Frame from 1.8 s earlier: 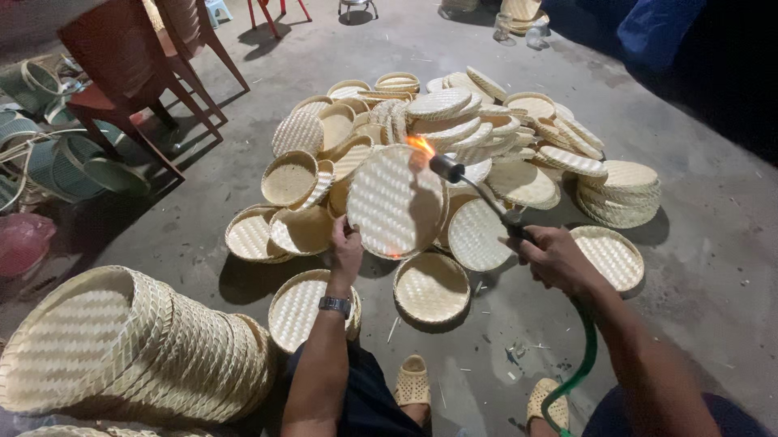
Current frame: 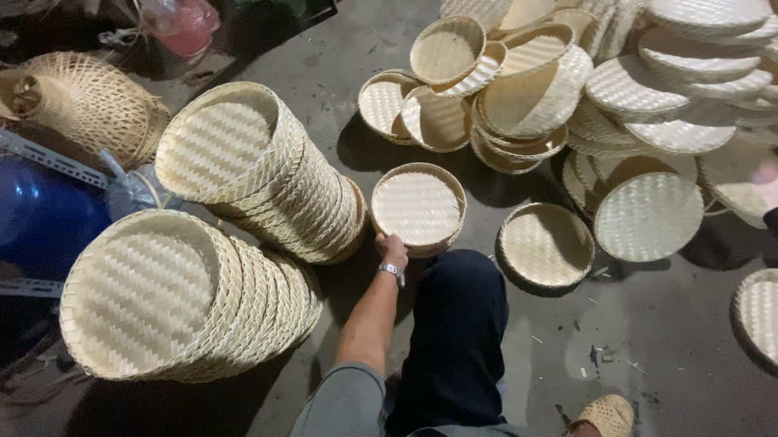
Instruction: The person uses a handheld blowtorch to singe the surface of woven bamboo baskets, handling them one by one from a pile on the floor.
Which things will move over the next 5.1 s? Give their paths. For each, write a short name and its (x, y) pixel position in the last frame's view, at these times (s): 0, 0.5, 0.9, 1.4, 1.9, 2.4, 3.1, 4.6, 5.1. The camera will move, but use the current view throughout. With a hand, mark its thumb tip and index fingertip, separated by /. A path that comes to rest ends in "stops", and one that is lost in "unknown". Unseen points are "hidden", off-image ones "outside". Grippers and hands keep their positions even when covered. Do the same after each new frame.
blowtorch with green hose: hidden outside outside outside outside outside (740, 293) (749, 273) (747, 246)
round woven bamboo basket: (546, 245) (546, 245) (546, 245) (546, 245) (550, 248) (553, 224) (578, 121) (557, 172) (558, 182)
left hand: (391, 229)/(391, 220) (386, 233)/(381, 228) (390, 225)/(377, 225) (549, 206)/(536, 193) (560, 258)/(551, 264) (557, 217)/(553, 217) (560, 160)/(559, 163) (539, 143)/(538, 133) (550, 150)/(550, 138)

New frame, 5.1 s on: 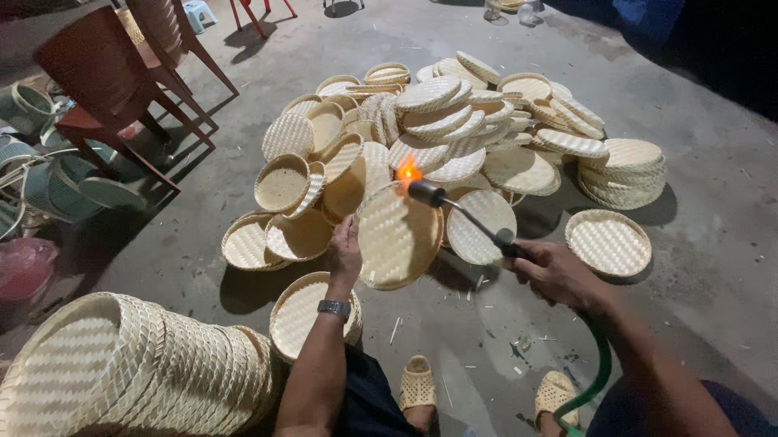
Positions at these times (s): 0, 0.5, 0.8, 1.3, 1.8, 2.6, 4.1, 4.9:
blowtorch with green hose: (474, 222) (495, 239) (444, 239) (531, 198) (547, 182) (524, 195) (422, 241) (480, 246)
round woven bamboo basket: (397, 235) (392, 225) (409, 221) (412, 204) (463, 237) (457, 288) (359, 206) (358, 215)
left hand: (354, 222)/(353, 214) (345, 218)/(347, 211) (355, 216)/(361, 208) (360, 231)/(365, 220) (376, 234)/(391, 226) (403, 242)/(414, 245) (310, 233)/(312, 223) (301, 225)/(311, 226)
right hand: (516, 263)/(507, 264) (517, 275)/(531, 294) (491, 280)/(482, 273) (511, 251)/(515, 263) (529, 244)/(536, 247) (536, 249)/(538, 261) (468, 285)/(463, 280) (525, 295)/(521, 300)

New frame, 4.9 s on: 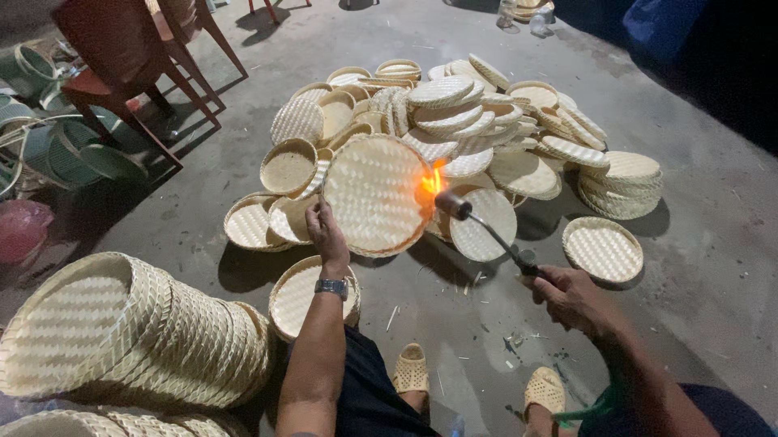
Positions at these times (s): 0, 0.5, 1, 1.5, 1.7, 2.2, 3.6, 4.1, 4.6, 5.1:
blowtorch with green hose: (492, 234) (500, 238) (487, 225) (543, 203) (538, 204) (512, 226) (470, 244) (464, 249) (453, 276) (487, 271)
round woven bamboo basket: (378, 195) (391, 216) (406, 235) (430, 237) (449, 254) (462, 281) (416, 222) (417, 214) (391, 197) (374, 186)
left hand: (320, 202)/(328, 204) (340, 199)/(344, 203) (364, 201)/(365, 207) (369, 210)/(379, 211) (387, 219)/(398, 221) (478, 291)/(468, 271) (374, 218)/(384, 217) (374, 216)/(381, 212) (344, 211)/(352, 198) (320, 209)/(325, 193)
right hand: (534, 282)/(528, 288) (539, 282)/(536, 294) (521, 266)/(520, 277) (542, 253)/(547, 270) (536, 249)/(534, 262) (495, 266)/(501, 274) (510, 290)/(508, 307) (505, 298)/(509, 319) (502, 322)/(499, 331) (534, 318)/(532, 333)

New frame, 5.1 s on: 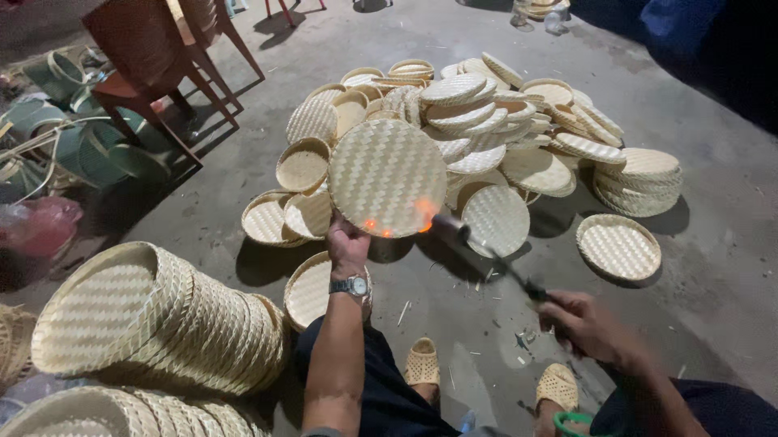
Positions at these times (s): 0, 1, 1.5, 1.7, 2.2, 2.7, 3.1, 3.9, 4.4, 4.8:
blowtorch with green hose: (498, 260) (550, 227) (522, 229) (529, 251) (496, 231) (498, 265) (491, 226) (550, 226) (604, 188) (653, 184)
round woven bamboo basket: (387, 177) (414, 202) (426, 216) (424, 213) (431, 221) (413, 203) (408, 211) (326, 287) stops
left hand: (335, 199)/(340, 185) (359, 207)/(372, 200) (378, 209)/(389, 209) (374, 205)/(382, 205) (391, 209)/(399, 210) (369, 204)/(377, 198) (374, 202)/(382, 195) (348, 301)/(345, 302) (361, 279)/(354, 270) (443, 221)/(433, 214)
right hand: (545, 305)/(543, 321) (587, 278)/(595, 304) (572, 281)/(566, 295) (564, 288)/(566, 306) (550, 275)/(542, 284) (540, 298)/(537, 306) (548, 273)/(539, 273) (586, 279)/(587, 283) (611, 240)/(616, 262) (649, 230)/(643, 252)

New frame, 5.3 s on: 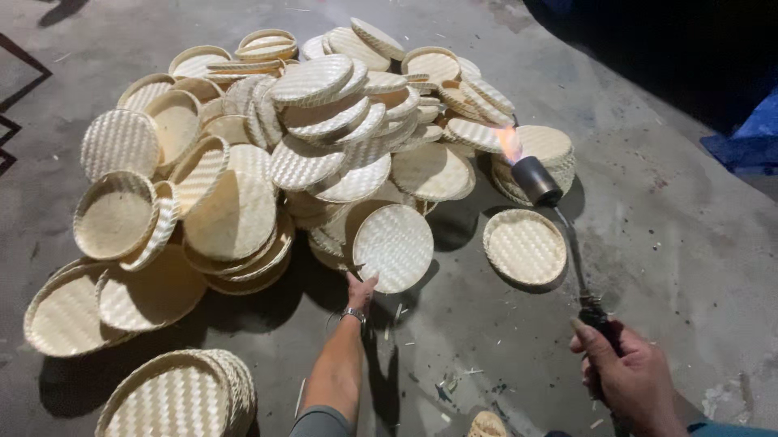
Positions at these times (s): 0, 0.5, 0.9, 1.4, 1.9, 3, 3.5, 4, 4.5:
blowtorch with green hose: (571, 245) (536, 248) (544, 252) (539, 278) (483, 302) (416, 332) (415, 409) (423, 362) (345, 325)
round woven bamboo basket: (393, 248) (411, 274) (446, 304) (436, 347) (349, 308) (317, 284) (283, 261) (279, 263) (306, 268)
left hand: (383, 264)/(359, 260) (418, 310)/(419, 309) (480, 402)/(471, 406) (347, 376)/(339, 334) (266, 361)/(283, 340) (241, 349)/(248, 324) (215, 342)/(217, 325) (206, 351)/(206, 327) (225, 346)/(239, 324)
right hand: (584, 328)/(581, 345) (543, 319)/(551, 341) (517, 329)/(540, 338) (533, 371)/(535, 359) (513, 384)/(512, 398) (457, 412)/(456, 422) outside outside (401, 418)/(406, 434)

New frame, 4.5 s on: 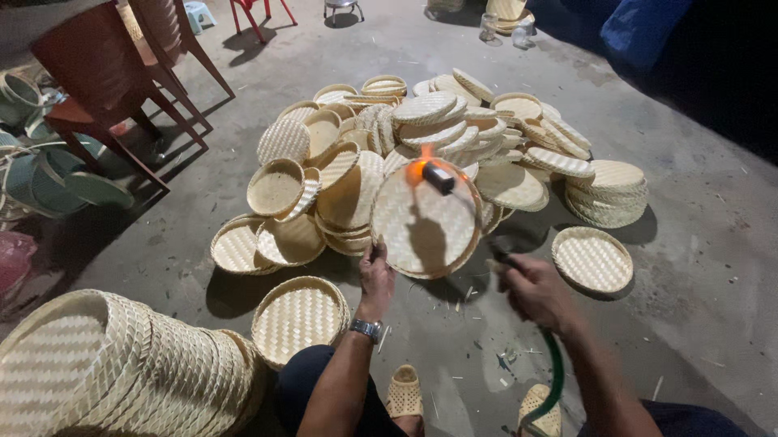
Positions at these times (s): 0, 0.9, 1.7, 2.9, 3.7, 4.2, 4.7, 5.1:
blowtorch with green hose: (474, 214) (574, 220) (541, 227) (458, 295) (474, 280) (480, 262) (485, 245) (486, 239)
round woven bamboo basket: (425, 218) (477, 239) (487, 315) (376, 221) (368, 222) (373, 225) (384, 232) (394, 240)
left hand: (381, 244)/(387, 236) (432, 283)/(436, 264) (422, 269)/(440, 269) (334, 248)/(335, 237) (322, 250)/(321, 240) (327, 250)/(328, 239) (335, 245)/(339, 241) (344, 244)/(350, 243)
right hand: (502, 270)/(502, 287) (538, 269)/(540, 279) (551, 289)/(556, 288) (496, 353)/(495, 360) (507, 332)/(501, 334) (514, 309)/(513, 316) (521, 292)/(518, 298) (517, 280)/(512, 285)

